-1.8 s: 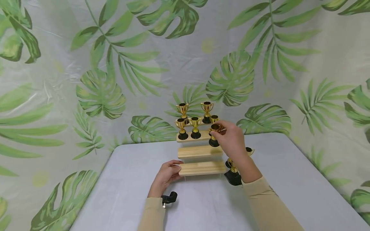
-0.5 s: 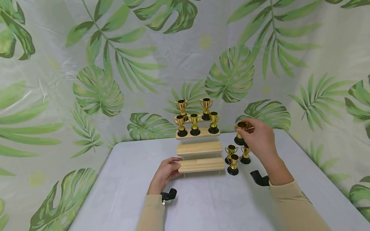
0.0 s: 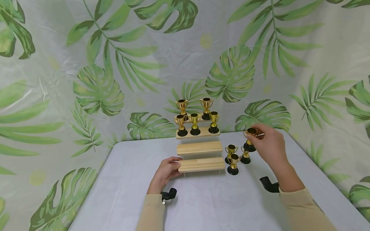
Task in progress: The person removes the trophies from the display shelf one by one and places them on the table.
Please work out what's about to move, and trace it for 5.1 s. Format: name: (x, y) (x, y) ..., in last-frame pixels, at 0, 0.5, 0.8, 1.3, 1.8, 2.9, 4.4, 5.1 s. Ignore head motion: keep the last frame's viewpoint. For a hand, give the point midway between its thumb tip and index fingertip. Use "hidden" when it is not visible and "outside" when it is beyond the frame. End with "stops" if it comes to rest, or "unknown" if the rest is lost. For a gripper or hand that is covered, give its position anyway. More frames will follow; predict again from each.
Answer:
small gold trophy: (250, 140) (255, 149) (255, 155) (253, 160) (251, 162) (251, 164) stops
right hand: (249, 132) (255, 141) (254, 146) (253, 150) (251, 154) (253, 156) (225, 121) (217, 115)

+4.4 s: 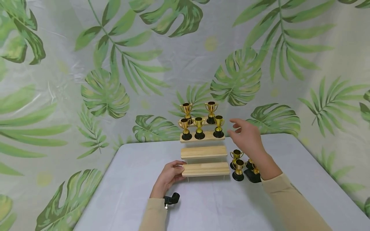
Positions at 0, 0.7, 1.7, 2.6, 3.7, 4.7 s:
small gold trophy: (219, 126) (219, 126) (218, 127) (220, 127) (228, 130) (237, 137)
right hand: (230, 125) (222, 119) (217, 119) (219, 119) (226, 122) (236, 129)

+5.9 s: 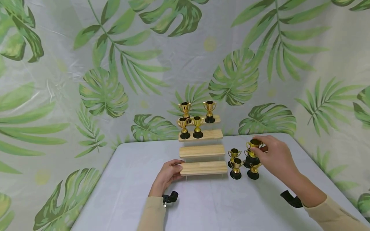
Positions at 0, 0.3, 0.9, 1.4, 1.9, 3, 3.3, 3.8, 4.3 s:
small gold trophy: (254, 151) (260, 158) (262, 170) (259, 176) (259, 176) (258, 179) stops
right hand: (253, 144) (258, 150) (261, 165) (260, 171) (260, 171) (260, 171) (262, 167) (257, 155) (242, 144)

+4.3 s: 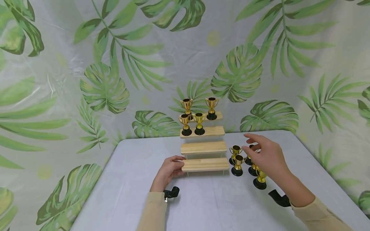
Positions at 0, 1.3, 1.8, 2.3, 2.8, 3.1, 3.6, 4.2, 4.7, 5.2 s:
small gold trophy: (199, 124) (199, 124) (199, 124) (199, 124) (199, 125) (199, 125) (201, 124) (206, 123) (213, 123) (223, 130)
right hand: (245, 141) (212, 121) (205, 115) (202, 113) (198, 115) (198, 115) (200, 116) (206, 114) (213, 114) (222, 121)

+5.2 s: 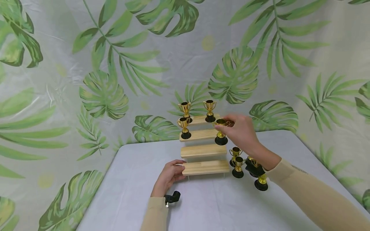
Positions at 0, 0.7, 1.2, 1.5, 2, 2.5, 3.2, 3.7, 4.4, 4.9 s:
small gold trophy: (221, 132) (232, 146) (239, 157) (241, 165) (241, 174) (241, 177) stops
right hand: (219, 123) (230, 138) (238, 151) (240, 158) (240, 167) (240, 170) (240, 170) (240, 170) (242, 166) (239, 155)

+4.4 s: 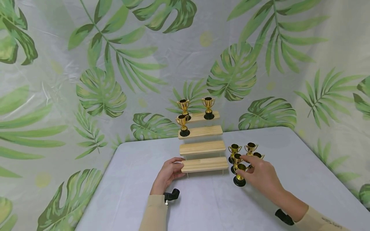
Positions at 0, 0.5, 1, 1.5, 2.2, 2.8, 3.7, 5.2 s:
small gold trophy: (183, 126) (183, 126) (183, 126) (183, 126) (183, 126) (183, 126) (183, 127) (193, 120)
right hand: (241, 164) (238, 153) (225, 141) (211, 133) (193, 123) (187, 117) (183, 118) (192, 112)

